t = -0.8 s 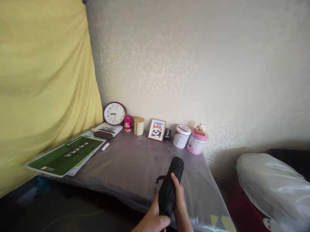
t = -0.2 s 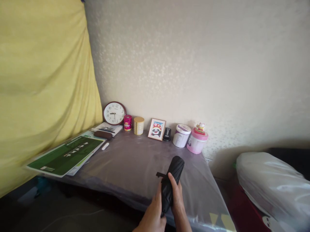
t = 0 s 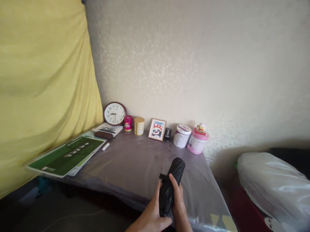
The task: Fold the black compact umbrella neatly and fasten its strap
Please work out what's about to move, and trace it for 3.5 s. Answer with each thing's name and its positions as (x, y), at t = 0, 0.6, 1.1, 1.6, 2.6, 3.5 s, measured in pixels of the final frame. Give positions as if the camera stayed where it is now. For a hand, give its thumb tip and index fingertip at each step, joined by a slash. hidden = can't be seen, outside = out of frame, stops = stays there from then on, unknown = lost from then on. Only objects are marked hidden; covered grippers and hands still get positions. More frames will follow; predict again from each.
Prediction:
black compact umbrella: (171, 186) (169, 181) (168, 180) (168, 180) (167, 181) (161, 180)
left hand: (168, 215)/(158, 181) (160, 201)/(162, 178) (159, 202)/(166, 181) (158, 204)/(163, 184) (150, 211)/(160, 184) (144, 195)/(145, 174)
right hand: (170, 175)/(168, 175) (171, 179)/(171, 173) (173, 183)/(173, 182) (165, 178)/(165, 178) (165, 177)/(161, 174) (193, 189)/(189, 187)

